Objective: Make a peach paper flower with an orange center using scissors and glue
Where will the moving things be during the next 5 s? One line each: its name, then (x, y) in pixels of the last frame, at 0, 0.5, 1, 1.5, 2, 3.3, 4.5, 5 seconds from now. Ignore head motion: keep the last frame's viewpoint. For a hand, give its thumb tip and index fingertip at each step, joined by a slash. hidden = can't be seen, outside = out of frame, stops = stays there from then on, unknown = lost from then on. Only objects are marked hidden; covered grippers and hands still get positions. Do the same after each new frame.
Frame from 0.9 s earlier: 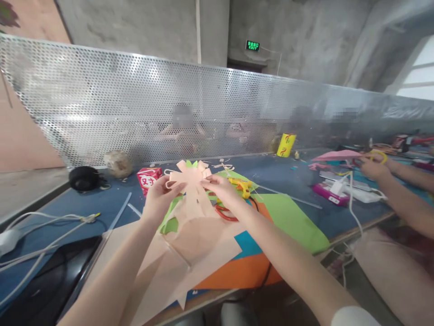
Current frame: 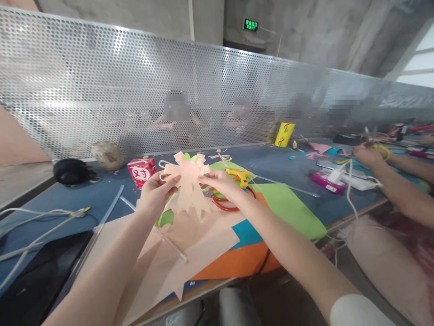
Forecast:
left hand: (181, 176)/(173, 177) (184, 178)/(173, 181) (181, 176)/(167, 181) (183, 178)/(177, 174) (185, 178)/(177, 179) (190, 181)/(182, 176) (189, 181)/(178, 180) (190, 183)/(181, 182)

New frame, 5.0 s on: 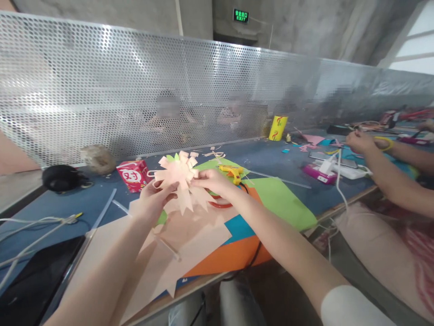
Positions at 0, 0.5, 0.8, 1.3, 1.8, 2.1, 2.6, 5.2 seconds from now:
peach paper flower: (179, 177) (194, 191) stops
orange paper sheet: (229, 254) (229, 254) (229, 254) (229, 254) (245, 238) (247, 239) (257, 243) (230, 171)
left hand: (180, 183)/(171, 183) (171, 178)/(154, 164) (239, 252)/(242, 239) (240, 260)/(245, 251) (224, 213)/(230, 217) (231, 218)/(231, 220) (243, 239)/(248, 220) (193, 170)/(198, 172)
right hand: (189, 183)/(191, 186) (197, 187)/(206, 191) (215, 181)/(216, 185) (269, 231)/(253, 215) (263, 214)/(252, 192) (253, 200)/(248, 205) (264, 207)/(249, 202) unknown

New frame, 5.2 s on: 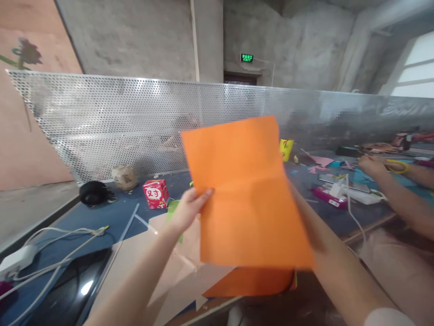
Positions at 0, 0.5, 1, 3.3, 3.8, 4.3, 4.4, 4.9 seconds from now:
orange paper sheet: (244, 192) (187, 171) (140, 154) hidden (151, 198) stops
red and yellow scissors: hidden (232, 215) (236, 199) (217, 210) (216, 206) (216, 205) stops

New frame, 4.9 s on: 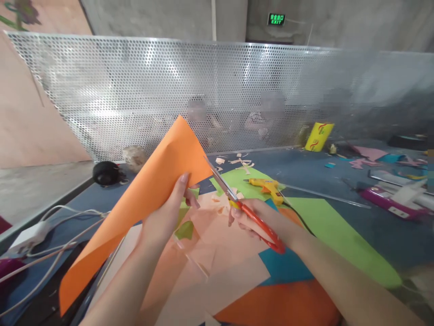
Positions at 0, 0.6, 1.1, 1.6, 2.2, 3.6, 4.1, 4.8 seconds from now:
orange paper sheet: (146, 195) (150, 194) (152, 193) (149, 196) (139, 197) (157, 192) (165, 195) (155, 183)
red and yellow scissors: (237, 203) (240, 204) (239, 203) (239, 202) (242, 201) (249, 208) (250, 215) (251, 216)
left hand: (186, 173)/(191, 208) (194, 176)/(193, 211) (195, 177)/(193, 212) (196, 177)/(194, 211) (190, 178)/(185, 213) (200, 199)/(188, 224) (195, 212)/(189, 226) (188, 189)/(178, 210)
right hand: (227, 211)/(242, 225) (231, 208)/(239, 223) (230, 208)/(241, 222) (228, 210)/(239, 221) (231, 211)/(241, 226) (246, 211)/(249, 230) (251, 227)/(248, 238) (249, 232)/(247, 242)

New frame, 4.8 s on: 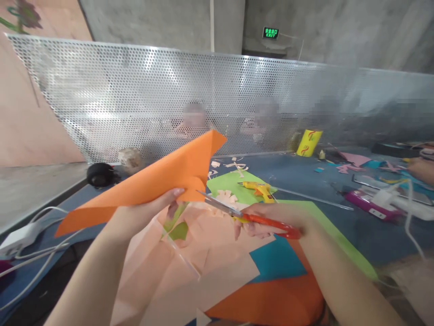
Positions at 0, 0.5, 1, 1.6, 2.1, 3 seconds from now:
orange paper sheet: (153, 184) (143, 191) (146, 190) (156, 197) (163, 202) (154, 186)
red and yellow scissors: (242, 216) (240, 212) (242, 216) (245, 220) (241, 225) (241, 209)
left hand: (184, 190)/(173, 210) (186, 182)/(177, 212) (184, 191)/(175, 211) (179, 217)/(171, 222) (185, 232)/(180, 239) (189, 193)/(188, 208)

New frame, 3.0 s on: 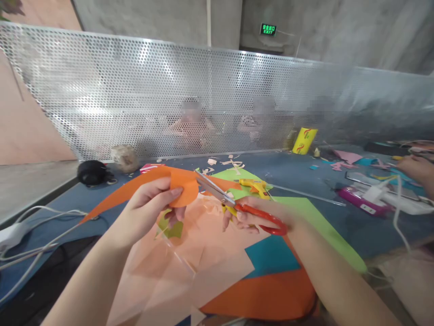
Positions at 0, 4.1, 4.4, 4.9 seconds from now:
orange paper sheet: (146, 183) hidden (207, 196) (195, 201)
red and yellow scissors: (235, 206) (222, 230) (223, 218) (229, 207)
small rounded orange paper piece: hidden hidden (181, 215) (177, 232)
right hand: (230, 220)/(238, 226) (219, 240)/(233, 250) (219, 231)/(223, 247) (227, 221)/(228, 234)

